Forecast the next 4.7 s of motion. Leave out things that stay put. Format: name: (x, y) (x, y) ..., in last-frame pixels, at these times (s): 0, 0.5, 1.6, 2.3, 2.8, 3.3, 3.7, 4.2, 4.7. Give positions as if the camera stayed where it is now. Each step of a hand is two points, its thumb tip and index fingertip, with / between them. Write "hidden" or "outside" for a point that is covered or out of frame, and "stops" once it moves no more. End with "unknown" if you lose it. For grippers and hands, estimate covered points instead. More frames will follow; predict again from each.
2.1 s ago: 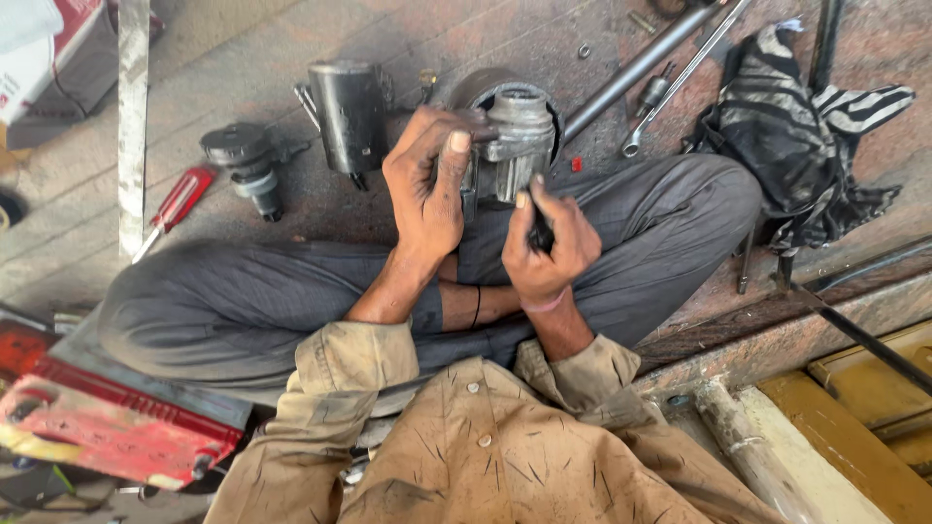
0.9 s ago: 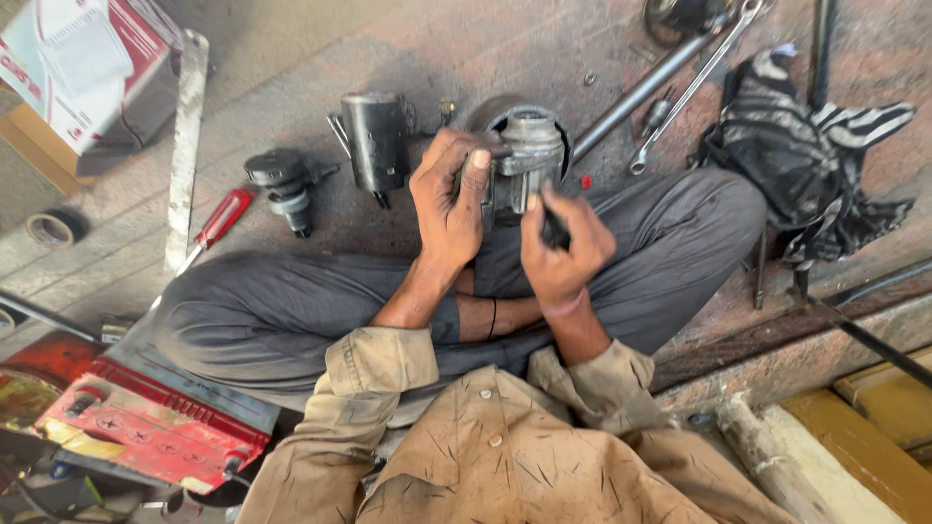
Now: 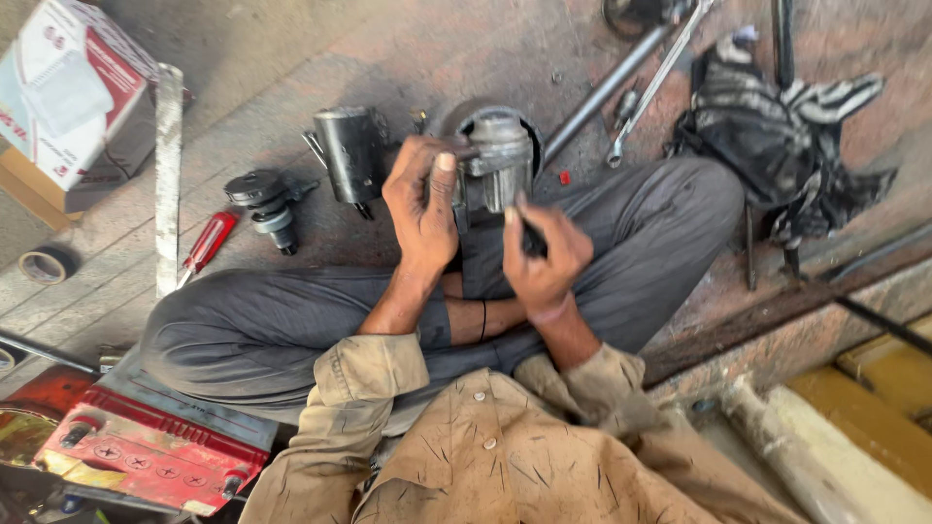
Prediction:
folded black sandpaper piece: (532, 236) (543, 210) (546, 227) (541, 220) (541, 231) (535, 226) (536, 230) (537, 230) (536, 222)
left hand: (449, 157)/(465, 152) (442, 155)/(462, 155) (432, 156)/(453, 156) (431, 162)/(455, 161) (429, 163)/(455, 166) stops

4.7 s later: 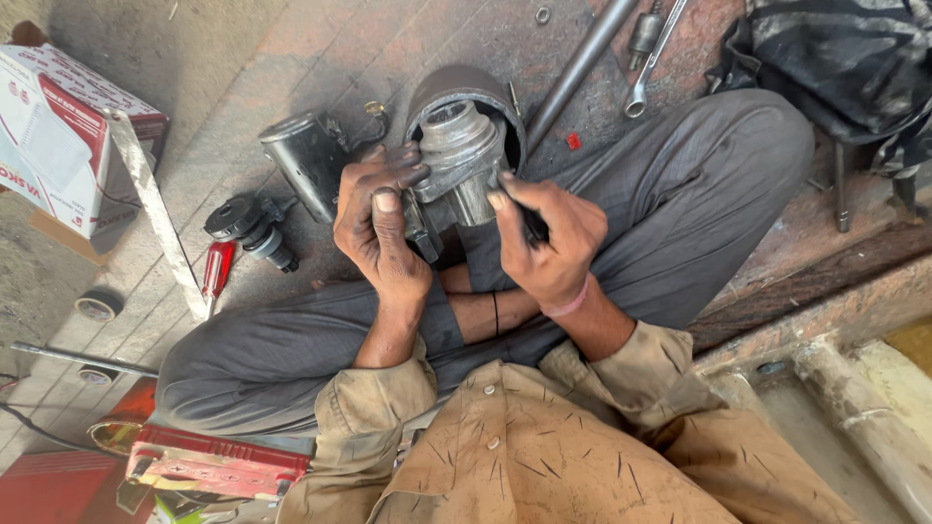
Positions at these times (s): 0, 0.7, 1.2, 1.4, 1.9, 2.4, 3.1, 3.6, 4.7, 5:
left hand: (385, 188)/(417, 174) (387, 187)/(419, 172) (388, 187)/(418, 171) (385, 189)/(417, 174) (382, 192)/(416, 173) (381, 191)/(416, 175) (401, 180)/(413, 176) stops
right hand: (497, 190)/(511, 188) (497, 192)/(509, 187) (488, 199)/(503, 195) (492, 192)/(504, 187) (494, 192)/(506, 188) (492, 198)/(504, 193) (486, 192)/(497, 187) (488, 194)/(501, 190) (484, 199)/(497, 194) (481, 200)/(491, 194)

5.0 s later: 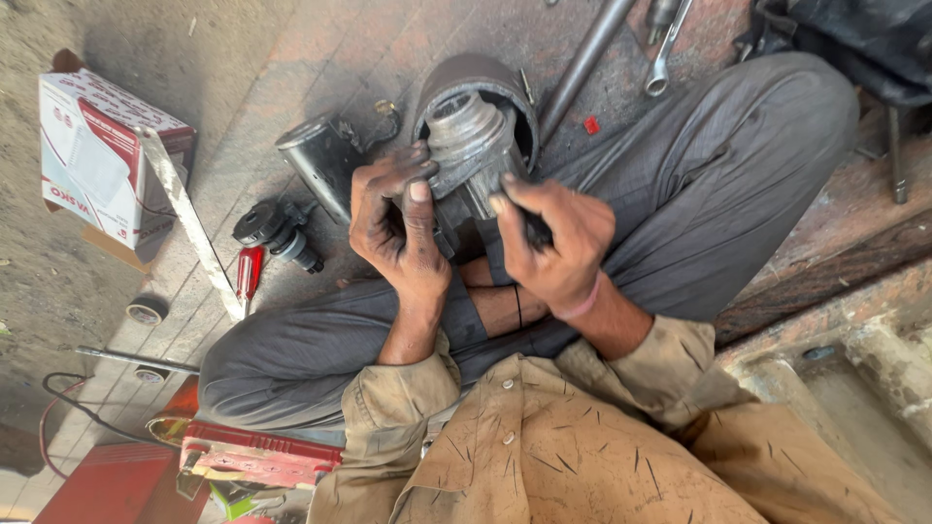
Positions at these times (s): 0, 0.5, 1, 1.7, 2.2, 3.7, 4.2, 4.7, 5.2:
folded black sandpaper piece: (533, 226) (531, 227) (529, 221) (528, 233) (523, 216) (552, 222) (545, 202) (554, 217) (544, 192)
right hand: (496, 193)/(505, 187) (498, 197)/(512, 193) (495, 191)/(506, 180) (492, 197)/(505, 190) (494, 190)/(508, 189) (514, 188)/(529, 193) (510, 182)/(527, 185) (514, 185)/(530, 181) (508, 175)/(525, 172)

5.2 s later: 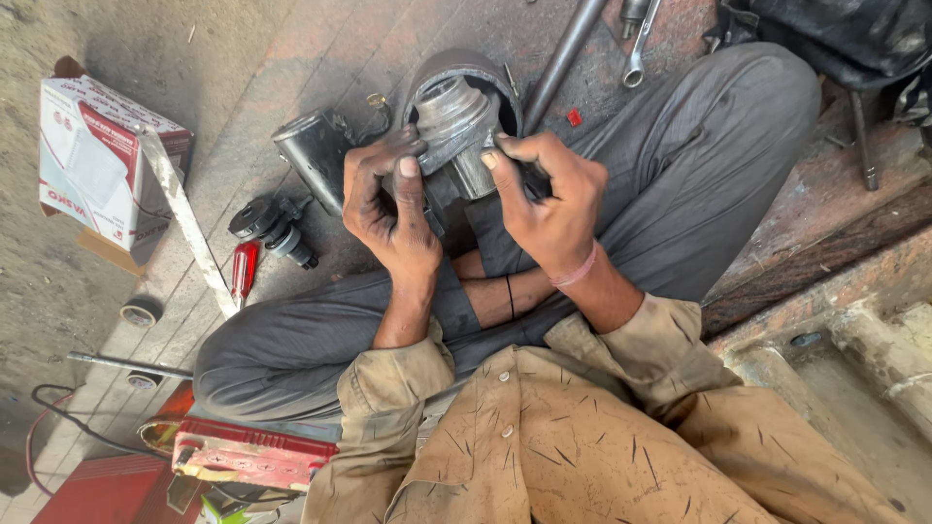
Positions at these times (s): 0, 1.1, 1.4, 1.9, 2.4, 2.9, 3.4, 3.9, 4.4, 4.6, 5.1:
folded black sandpaper piece: (530, 178) (539, 200) (536, 202) (529, 199) (542, 214) (538, 216) (535, 218) (531, 213) (527, 215) stops
right hand: (495, 162)/(511, 158) (498, 178)/(510, 177) (497, 180)/(512, 179) (496, 178)/(510, 177) (503, 188)/(518, 188) (502, 191)/(517, 191) (497, 187)/(512, 187) (499, 189)/(514, 185) (497, 194)/(512, 191) stops

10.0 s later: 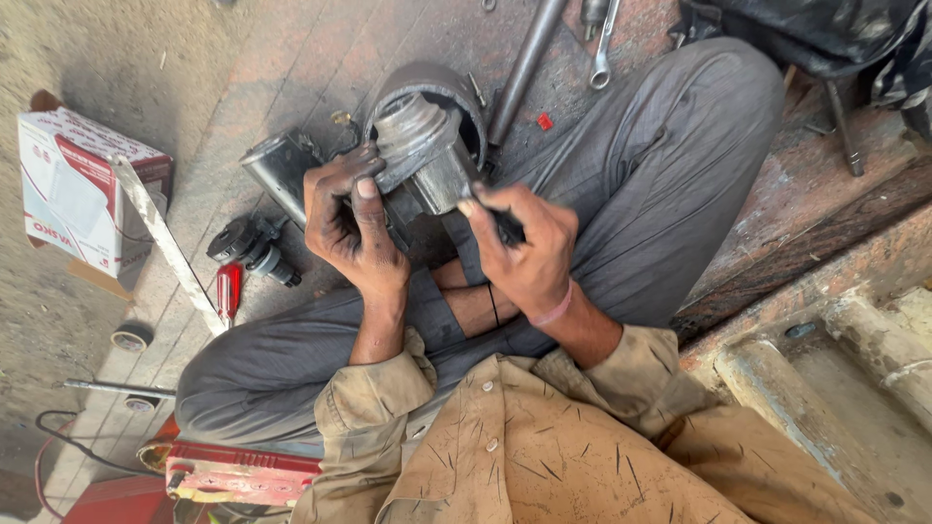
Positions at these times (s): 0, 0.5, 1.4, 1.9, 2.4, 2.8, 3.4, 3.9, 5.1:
folded black sandpaper piece: (505, 224) (504, 214) (507, 204) (515, 236) (507, 223) (508, 229) (507, 223) (505, 202) (511, 213)
left hand: (366, 180)/(376, 170) (372, 175)/(379, 171) (391, 172)/(391, 166) (405, 168)/(396, 166) (410, 166)/(398, 161) (416, 168)/(404, 163) stops
right hand: (465, 198)/(480, 197) (470, 196)/(484, 196) (476, 189)/(491, 186) (481, 203)/(496, 205) (478, 199)/(485, 195) (480, 197)/(487, 192) (478, 191)/(486, 186) (482, 182)/(490, 180) (486, 185)/(491, 180)

